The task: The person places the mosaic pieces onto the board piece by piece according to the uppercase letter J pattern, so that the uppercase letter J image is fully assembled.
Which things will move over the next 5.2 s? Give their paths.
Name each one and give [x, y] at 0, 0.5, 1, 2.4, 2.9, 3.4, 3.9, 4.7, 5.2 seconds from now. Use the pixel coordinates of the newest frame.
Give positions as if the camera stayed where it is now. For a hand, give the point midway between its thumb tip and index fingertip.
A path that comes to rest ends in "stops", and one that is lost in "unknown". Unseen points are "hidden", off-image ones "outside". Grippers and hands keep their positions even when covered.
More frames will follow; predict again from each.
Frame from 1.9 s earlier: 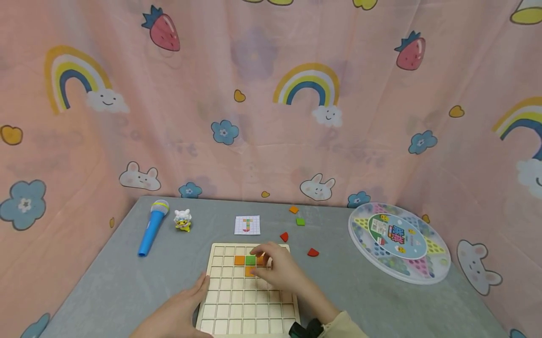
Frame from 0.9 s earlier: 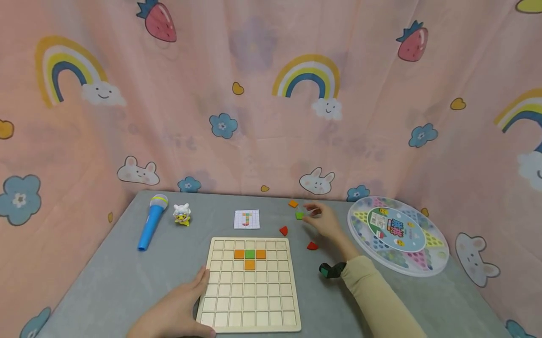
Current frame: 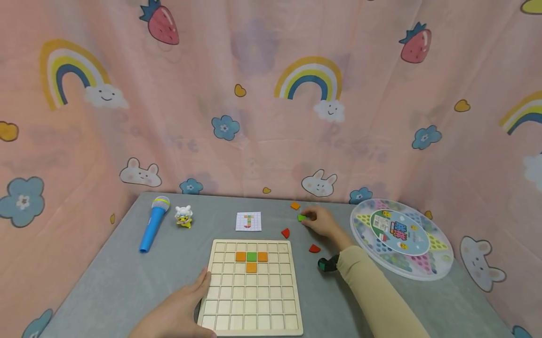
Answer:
green square tile: [302, 218] [303, 218] [297, 223] [274, 243] [257, 265] [250, 279] stops
right hand: [309, 217] [310, 217] [304, 223] [280, 244] [264, 265] [257, 280] [259, 280] [258, 283] [264, 259]

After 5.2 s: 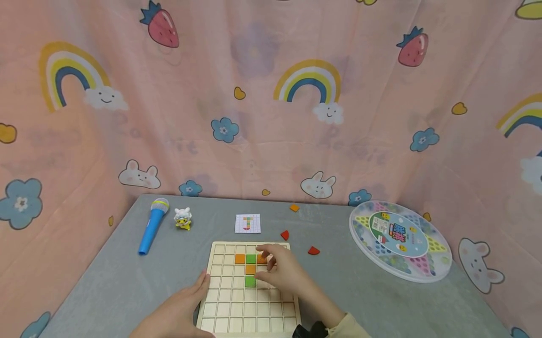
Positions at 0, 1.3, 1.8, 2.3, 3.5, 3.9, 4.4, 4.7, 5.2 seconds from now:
orange square tile: [294, 207] [294, 208] [294, 208] [294, 209] [291, 213] [281, 239] [260, 269] [256, 278] [250, 293]
right hand: [263, 261] [305, 205] [303, 209] [303, 209] [298, 213] [288, 239] [267, 269] [265, 278] [258, 294]

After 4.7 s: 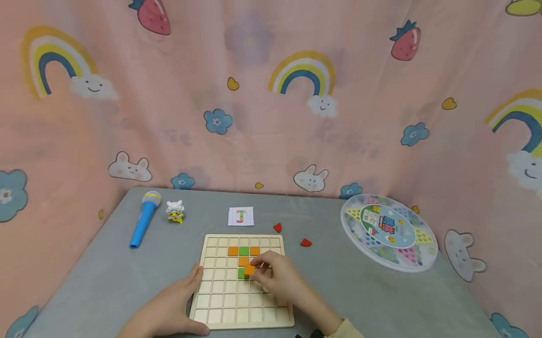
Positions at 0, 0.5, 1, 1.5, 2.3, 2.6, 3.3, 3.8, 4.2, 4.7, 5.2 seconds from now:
orange square tile: [250, 270] [243, 284] stops
right hand: [258, 270] [251, 285] [251, 288] [251, 286] [251, 285] [251, 286] [258, 273] [295, 239] [315, 237] [313, 243] [313, 242]

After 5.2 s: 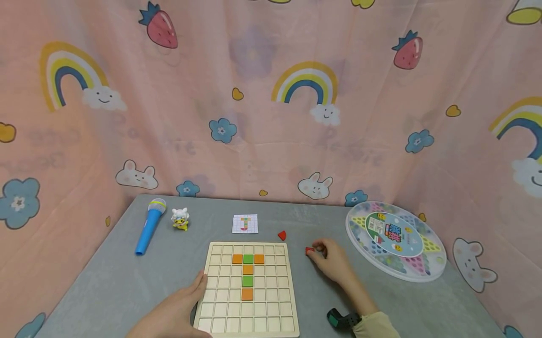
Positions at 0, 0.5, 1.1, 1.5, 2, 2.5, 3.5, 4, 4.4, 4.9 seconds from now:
red quarter-circle tile: [309, 251] [309, 250] [310, 249] [311, 250] [306, 244] [304, 241] [259, 283] [249, 294] [246, 303] [247, 306]
right hand: [317, 249] [318, 249] [313, 249] [314, 251] [311, 245] [309, 241] [263, 284] [252, 297] [249, 305] [250, 306]

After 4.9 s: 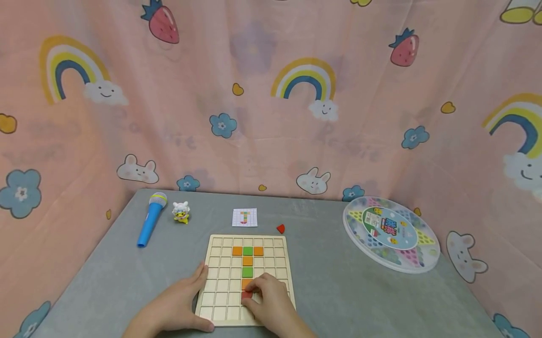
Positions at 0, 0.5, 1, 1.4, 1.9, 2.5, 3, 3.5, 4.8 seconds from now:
right hand: [250, 296] [253, 289] [263, 267] [286, 233] [291, 225] [289, 228] [286, 228] [285, 228] [280, 230]

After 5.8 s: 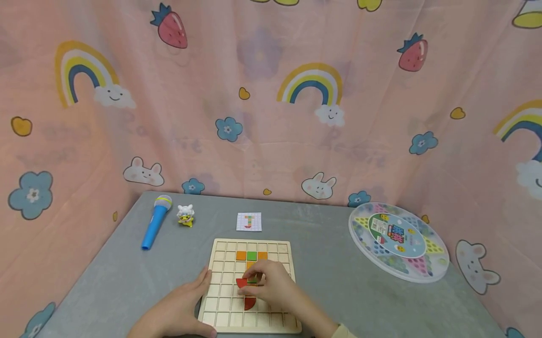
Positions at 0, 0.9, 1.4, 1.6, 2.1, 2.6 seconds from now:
red quarter-circle tile: [242, 283] [239, 303] stops
right hand: [249, 284] [245, 303] [243, 303] [243, 302] [245, 300] [248, 296]

